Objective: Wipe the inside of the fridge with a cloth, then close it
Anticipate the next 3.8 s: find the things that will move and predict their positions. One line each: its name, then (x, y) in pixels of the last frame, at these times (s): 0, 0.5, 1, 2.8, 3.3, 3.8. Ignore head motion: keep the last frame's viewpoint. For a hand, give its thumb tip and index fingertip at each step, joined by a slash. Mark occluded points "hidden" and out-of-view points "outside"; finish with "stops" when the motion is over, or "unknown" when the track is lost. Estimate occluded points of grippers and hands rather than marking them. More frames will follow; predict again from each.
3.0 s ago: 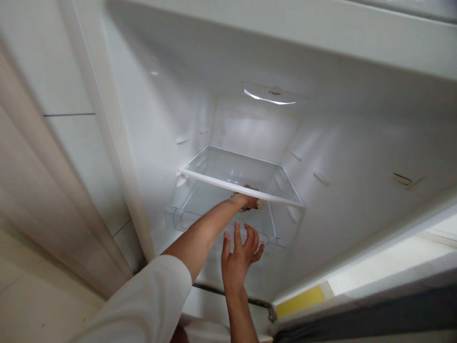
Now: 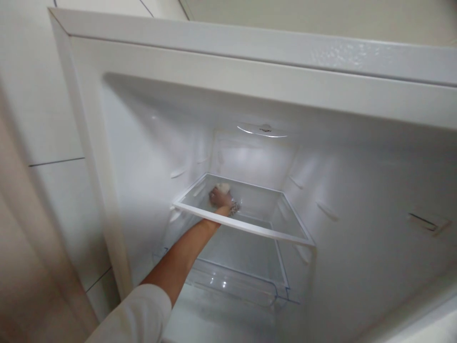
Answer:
beige patterned cloth: (226, 197) (249, 212) (283, 235) (253, 201) (268, 212) (210, 213)

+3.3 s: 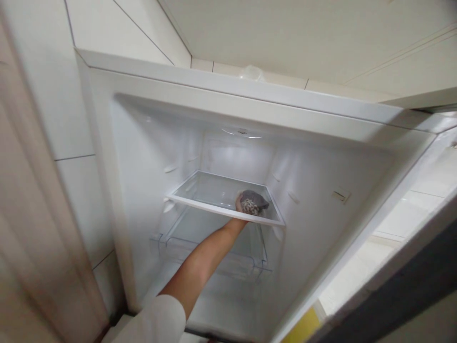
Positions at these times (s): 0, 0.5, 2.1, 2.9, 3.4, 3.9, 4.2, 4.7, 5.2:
beige patterned cloth: (251, 203) (200, 204) (175, 256) (171, 254) (173, 229) (167, 162) (177, 147) (206, 148) (228, 150)
left hand: (242, 190)/(250, 192) (189, 194)/(197, 193) (188, 257)/(160, 236) unknown

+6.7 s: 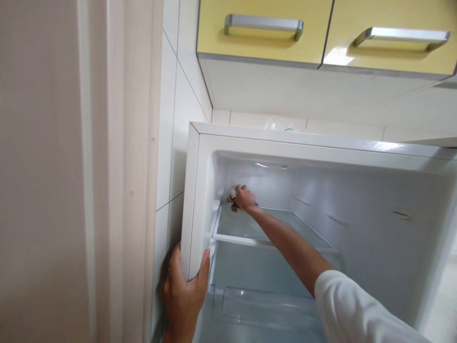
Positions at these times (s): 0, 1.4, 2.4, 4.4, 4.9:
beige patterned cloth: (237, 198) (266, 243) (288, 210) (315, 186) (279, 180)
right hand: (236, 197)/(236, 189) (264, 234)/(253, 221) (272, 209)/(276, 204) (308, 171)/(313, 168) unknown

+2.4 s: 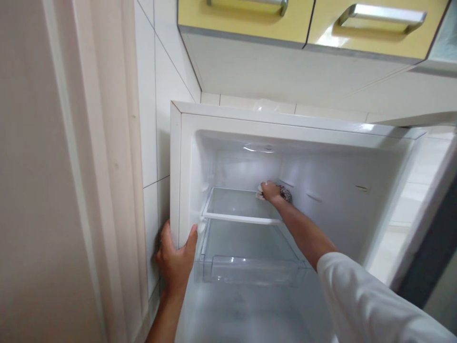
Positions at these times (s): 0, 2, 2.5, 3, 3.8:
beige patterned cloth: (274, 192) (297, 168) (266, 164) (242, 161) (214, 167)
right hand: (260, 192)/(263, 187) (291, 154)/(296, 151) unknown

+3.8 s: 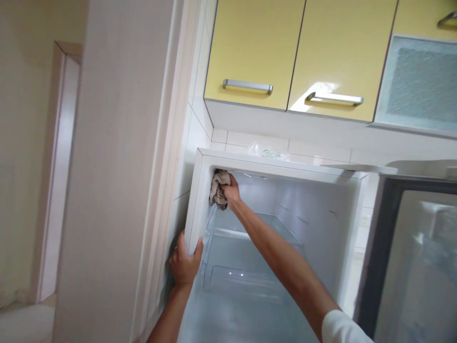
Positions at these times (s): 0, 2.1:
left hand: (198, 237)/(183, 232) (208, 295)/(193, 272)

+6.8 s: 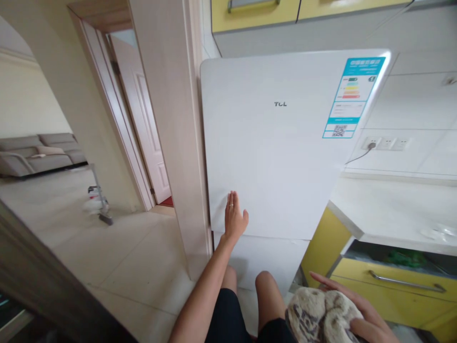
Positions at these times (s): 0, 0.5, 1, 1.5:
beige patterned cloth: (323, 318) (355, 285) (393, 211) (380, 217)
white upper fridge door: (276, 152) (265, 149) (251, 147) (251, 147)
left hand: (243, 212)/(235, 192) (247, 210)/(242, 192) (254, 227)/(248, 214) (236, 272)/(228, 257)
right hand: (347, 320)/(317, 281) (372, 272)/(350, 249) (379, 209)/(367, 197) (360, 218)/(349, 205)

